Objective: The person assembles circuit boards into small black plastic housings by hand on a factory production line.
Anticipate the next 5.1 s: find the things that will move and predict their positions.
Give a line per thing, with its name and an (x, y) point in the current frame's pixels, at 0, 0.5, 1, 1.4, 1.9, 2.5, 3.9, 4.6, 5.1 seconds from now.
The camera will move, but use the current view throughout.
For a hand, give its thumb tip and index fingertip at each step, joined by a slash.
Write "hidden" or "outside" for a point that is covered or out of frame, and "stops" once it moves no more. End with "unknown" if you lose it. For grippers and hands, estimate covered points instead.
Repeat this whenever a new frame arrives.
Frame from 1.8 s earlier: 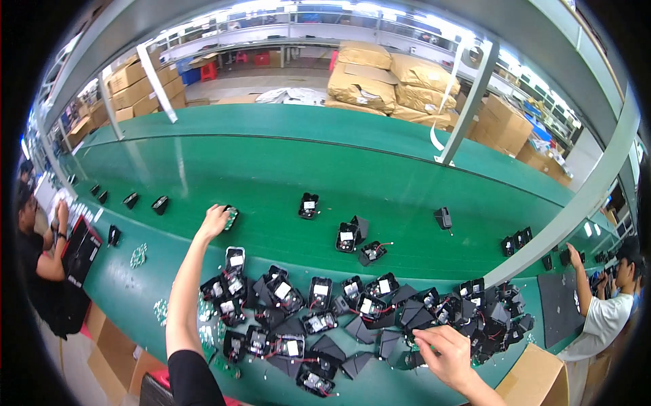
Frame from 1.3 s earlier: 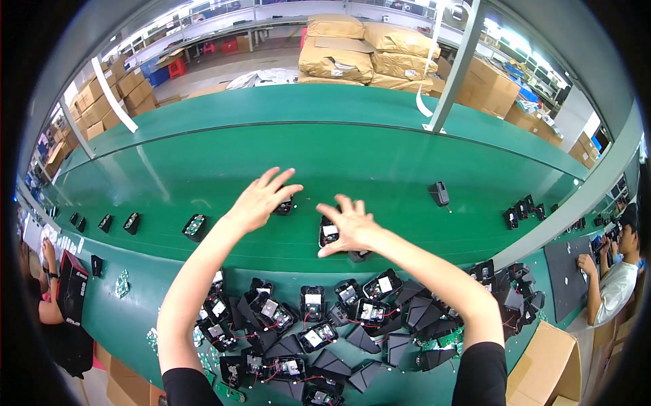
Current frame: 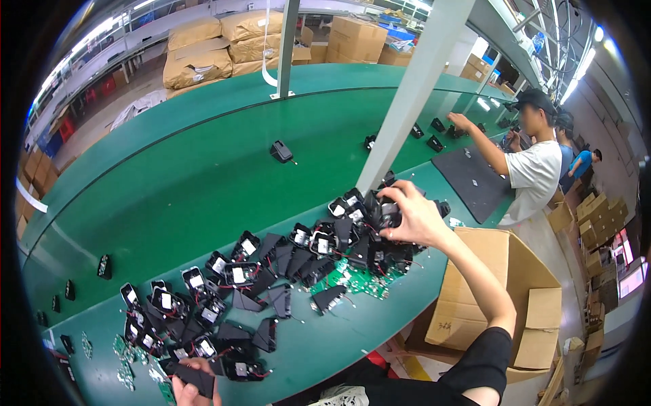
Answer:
black plastic housing: (193, 380) (271, 378) (303, 363) (294, 357) (268, 364) (263, 362) (261, 360) (266, 373) (270, 372)
green circuit board: hidden hidden (358, 275) (333, 287) (292, 355) (299, 366) (298, 363) (284, 364) (283, 369)
bunch of black plastic housings: (387, 211) (393, 198) (385, 210) hidden hidden hidden hidden hidden hidden
left hand: (188, 384)/(186, 360) (266, 390)/(266, 352) (303, 380)/(296, 345) (301, 370)/(286, 335) (294, 374)/(255, 342) (293, 371)/(249, 343) (291, 368)/(245, 343) (297, 374)/(252, 350) (282, 378)/(255, 345)
right hand: (389, 230)/(385, 191) (393, 202)/(402, 172) (369, 283)/(364, 270) (342, 274)/(329, 271) (302, 341)/(295, 347) (309, 358)/(309, 365) (306, 357)/(306, 369) (303, 356)/(301, 363) (307, 372)/(312, 364)

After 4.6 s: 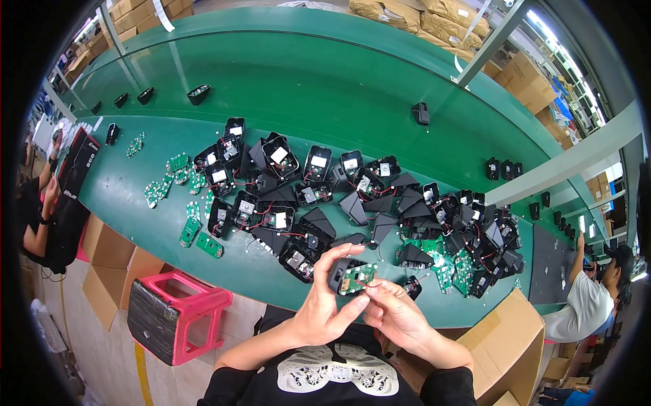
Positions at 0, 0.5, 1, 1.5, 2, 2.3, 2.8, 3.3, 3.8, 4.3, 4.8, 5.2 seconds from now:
green circuit board: (357, 278) (353, 282) (353, 281) (355, 284) (355, 282) (353, 282) (341, 270) (345, 275) (349, 280) (354, 285) stops
left hand: (364, 295)/(347, 246) (354, 289)/(351, 244) (356, 283)/(357, 250) (356, 285)/(357, 253) (355, 287)/(356, 251) (349, 286)/(354, 254) (339, 272)/(347, 244) (345, 281)/(359, 249) (341, 278)/(352, 235) (356, 305)/(355, 253) (359, 300)/(352, 243) (355, 297)/(355, 241)
right hand: (374, 283)/(366, 289) (364, 300)/(375, 296) (363, 291)/(370, 314) (365, 290)/(376, 262) (362, 295)/(366, 262) (358, 297)/(362, 258) (348, 291)/(350, 252) (355, 296)/(360, 286) (361, 295)/(356, 291) (367, 294)/(370, 287) (370, 288)/(371, 276) (372, 286)/(370, 279)

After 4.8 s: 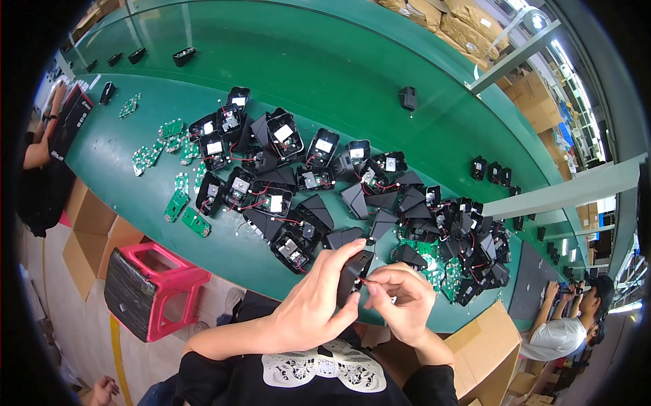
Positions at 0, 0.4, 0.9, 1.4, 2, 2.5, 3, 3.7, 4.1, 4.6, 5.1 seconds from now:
black plastic housing: (353, 276) (351, 279) (352, 289) (357, 297) (373, 316) (373, 311) (373, 311) (372, 317) (370, 316) (371, 318) (356, 287)
green circuit board: (354, 282) (356, 281) (355, 289) (363, 296) hidden hidden (378, 314) hidden hidden hidden (355, 290)
left hand: (355, 299)/(355, 239) (352, 296)/(359, 237) (349, 305)/(365, 259) (360, 317)/(373, 263) (370, 334)/(392, 279) (372, 321)/(394, 277) (372, 323)/(391, 273) (373, 335)/(396, 281) (369, 326)/(392, 284) (371, 329)/(396, 292) (356, 319)/(356, 247)
right hand: (366, 287)/(370, 276) (369, 285)/(370, 279) (367, 295)/(366, 288) (371, 302)/(372, 303) (384, 323)/(383, 318) (379, 318)/(384, 315) (386, 318)/(385, 315) (385, 327)/(384, 323) (383, 326)/(384, 319) (377, 324)/(372, 284) (374, 313)/(378, 304)

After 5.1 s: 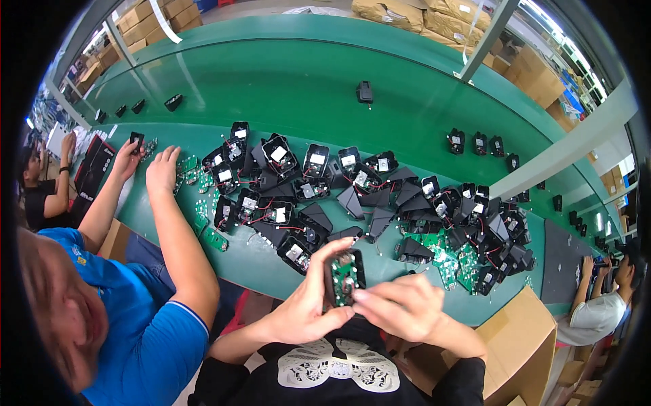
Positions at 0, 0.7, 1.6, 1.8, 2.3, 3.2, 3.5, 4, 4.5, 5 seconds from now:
black plastic housing: (345, 277) (348, 285) (344, 300) (333, 281) (317, 112) (226, 105) stops
green circuit board: (344, 279) (350, 286) (344, 301) (332, 281) (314, 112) (226, 103) stops
black plastic housing: (364, 92) (364, 92) (364, 92) (364, 92) (364, 92) (355, 85) (379, 48) (374, 266) (341, 271) (343, 263)
green circuit board: hidden hidden hidden hidden hidden hidden (451, 270) (427, 268) (374, 282) (365, 275)
left hand: (349, 308)/(341, 239) (355, 311)/(347, 249) (344, 320)/(351, 268) (332, 303)/(325, 242) (309, 109)/(305, 93) (328, 87)/(342, 86) (339, 47)/(339, 40) (359, 281)/(368, 238) (340, 293)/(350, 252) (338, 288)/(355, 247)
right hand: (367, 303)/(360, 288) (362, 290)/(360, 282) (345, 304)/(349, 281) (367, 275)/(374, 254) (412, 254)/(410, 243) (487, 267)/(490, 256) (440, 286)/(452, 272) (438, 260)/(429, 259) (393, 266)/(378, 260) (384, 264)/(374, 262)

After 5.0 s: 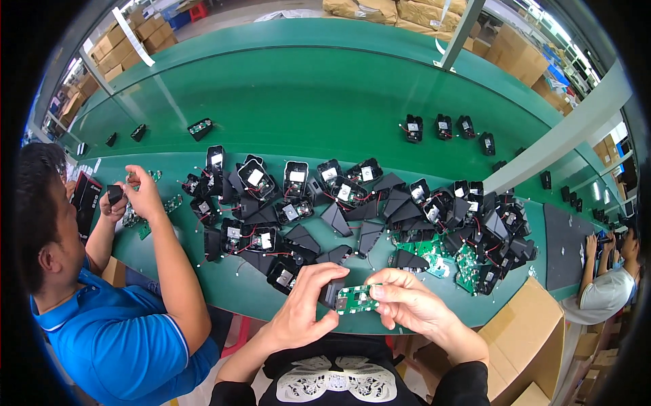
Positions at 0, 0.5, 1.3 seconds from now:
green circuit board: (358, 298) (349, 296) (339, 290)
right hand: (377, 286)/(366, 284) (371, 288)/(359, 283) (350, 305)/(356, 269)

